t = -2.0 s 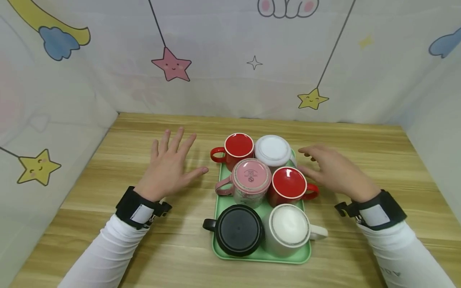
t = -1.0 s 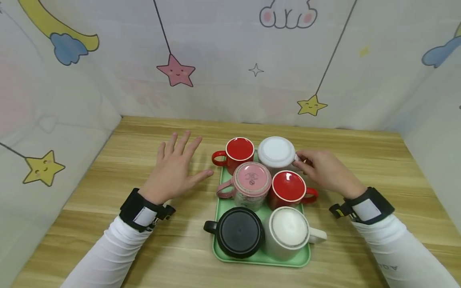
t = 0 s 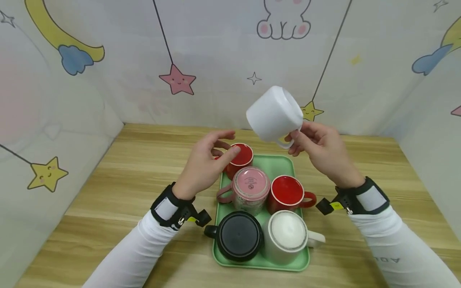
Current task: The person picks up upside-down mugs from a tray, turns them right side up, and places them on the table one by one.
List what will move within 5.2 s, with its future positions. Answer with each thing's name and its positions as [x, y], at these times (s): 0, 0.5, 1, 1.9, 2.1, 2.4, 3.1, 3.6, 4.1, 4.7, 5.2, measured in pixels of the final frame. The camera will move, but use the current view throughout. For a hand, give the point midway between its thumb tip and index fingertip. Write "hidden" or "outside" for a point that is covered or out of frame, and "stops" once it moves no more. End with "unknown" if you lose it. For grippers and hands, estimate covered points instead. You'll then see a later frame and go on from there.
small smooth white mug: [274, 114] [269, 113] [268, 112] [240, 101] [225, 101] [213, 110] [198, 130] [191, 135] stops
left hand: [234, 142] [256, 146] [254, 145] [229, 133] [216, 128] [203, 131] [188, 140] [182, 143] [181, 144] [179, 143] [177, 142]
right hand: [284, 134] [271, 140] [264, 142] [281, 143] [291, 145] [298, 148] [306, 159] [309, 163] [311, 166] [311, 168] [309, 170]

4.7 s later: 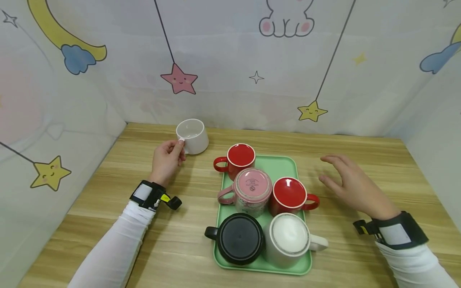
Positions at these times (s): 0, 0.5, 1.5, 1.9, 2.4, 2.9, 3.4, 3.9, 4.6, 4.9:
red mug: [288, 197] [288, 197] [288, 197] [288, 197] [288, 196] [289, 195] [296, 179] [285, 150] [271, 119] [271, 118]
left hand: [181, 143] [179, 142] [181, 137] [198, 148] [212, 171] [213, 174] [215, 170] [227, 161] [250, 153] [260, 151]
right hand: [314, 169] [312, 171] [309, 184] [305, 192] [299, 203] [300, 202] [311, 185] [302, 160] [285, 142] [284, 144]

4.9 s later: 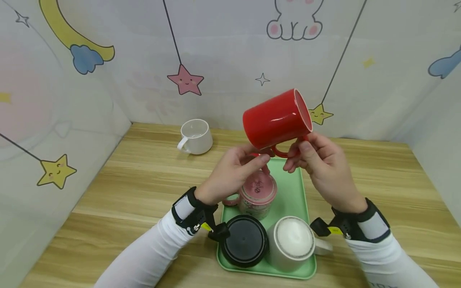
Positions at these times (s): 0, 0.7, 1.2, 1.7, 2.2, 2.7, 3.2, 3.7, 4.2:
red mug: [277, 120] [279, 121] [292, 126] [255, 108] [244, 113] [242, 120] [241, 126] [238, 125] [237, 126]
left hand: [266, 153] [266, 151] [265, 155] [243, 142] [230, 139] [224, 140] [222, 141] [220, 140] [218, 139]
right hand: [290, 146] [283, 150] [280, 154] [284, 157] [290, 162] [301, 166] [306, 166] [306, 169] [306, 170]

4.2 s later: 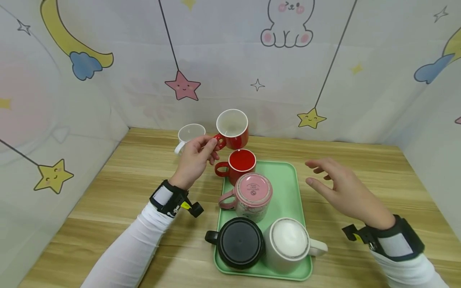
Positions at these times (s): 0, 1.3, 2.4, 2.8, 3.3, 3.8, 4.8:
red mug: [233, 130] [222, 137] [220, 140] stops
large ribbed white mug: [287, 244] [287, 244] [287, 244] [287, 244] [287, 244] [288, 243] [305, 210]
left hand: [215, 142] [208, 147] [210, 150] [205, 148] [206, 153] [216, 166] [221, 165]
right hand: [300, 171] [305, 173] [303, 176] [304, 190] [308, 233] [306, 250] [329, 217]

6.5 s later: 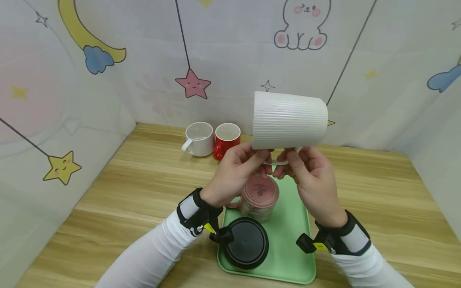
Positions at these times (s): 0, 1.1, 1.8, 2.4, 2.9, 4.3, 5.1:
large ribbed white mug: [289, 121] [263, 108] [253, 119] [255, 127] [257, 134] [259, 137] [263, 137]
left hand: [264, 154] [246, 140] [236, 137] [236, 140] [236, 143] stops
right hand: [282, 153] [282, 155] [296, 163] [304, 174] [310, 180] [308, 188] [309, 191]

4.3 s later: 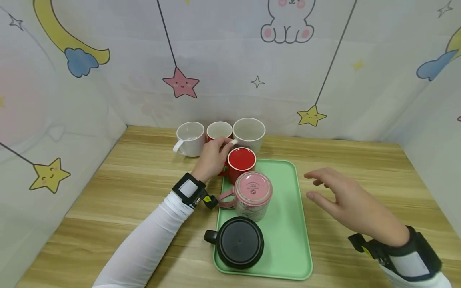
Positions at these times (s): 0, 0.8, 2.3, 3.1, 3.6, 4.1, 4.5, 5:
red mug: [241, 163] [241, 163] [246, 160] [258, 148] [266, 148] [270, 146] [276, 150] [277, 150]
left hand: [229, 143] [230, 143] [225, 166] [232, 159] [238, 161] [241, 163] [244, 168] [247, 169]
right hand: [300, 184] [302, 187] [299, 190] [292, 190] [288, 191] [283, 191] stops

